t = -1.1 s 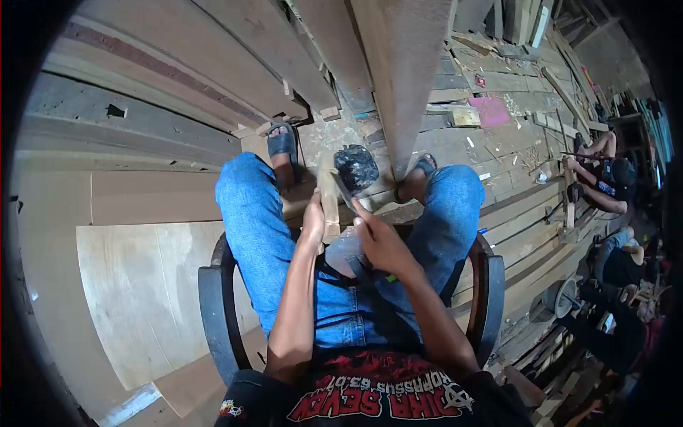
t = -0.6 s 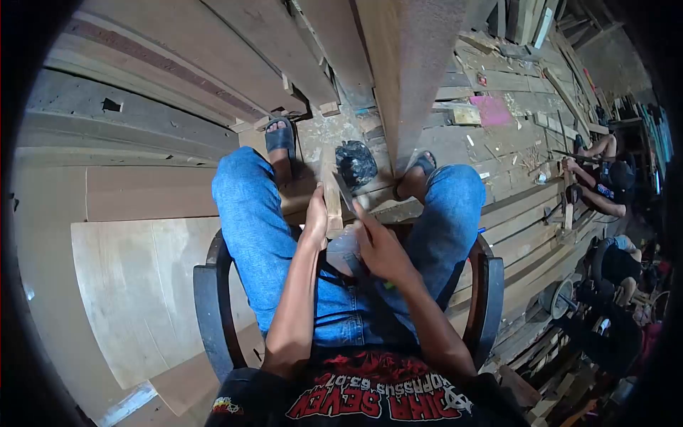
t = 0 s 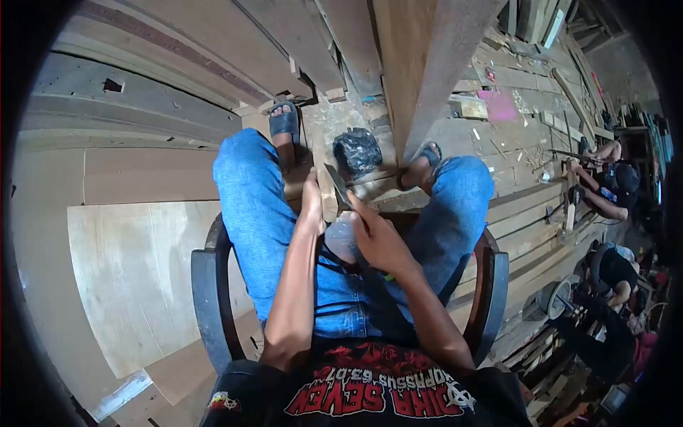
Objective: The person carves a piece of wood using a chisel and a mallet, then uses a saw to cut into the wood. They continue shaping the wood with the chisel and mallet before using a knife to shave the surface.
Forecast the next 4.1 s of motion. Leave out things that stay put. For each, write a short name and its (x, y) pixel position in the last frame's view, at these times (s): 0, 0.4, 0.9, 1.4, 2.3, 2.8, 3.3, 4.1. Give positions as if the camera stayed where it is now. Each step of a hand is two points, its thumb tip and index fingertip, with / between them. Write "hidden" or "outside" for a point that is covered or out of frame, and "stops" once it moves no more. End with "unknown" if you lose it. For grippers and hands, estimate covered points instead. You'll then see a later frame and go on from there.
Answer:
carved wood block: (323, 179) (332, 177) (326, 182) (322, 186) (350, 187) (361, 219) (357, 224) (386, 237)
green-handled knife: (343, 192) (357, 198) (343, 194) (342, 190) (395, 203) (405, 206) (430, 219) hidden
left hand: (315, 167)/(336, 175) (320, 166)/(341, 175) (316, 170)/(339, 173) (309, 166)/(332, 172) (355, 193)/(336, 184) (348, 233)/(371, 220) (368, 251)/(370, 231) (384, 266)/(391, 240)
right hand: (357, 217)/(355, 194) (369, 223)/(368, 199) (355, 220)/(355, 196) (353, 208)/(351, 186) (401, 258)/(402, 217) (410, 257)/(414, 216) (424, 252)/(436, 221) (426, 263)/(437, 227)

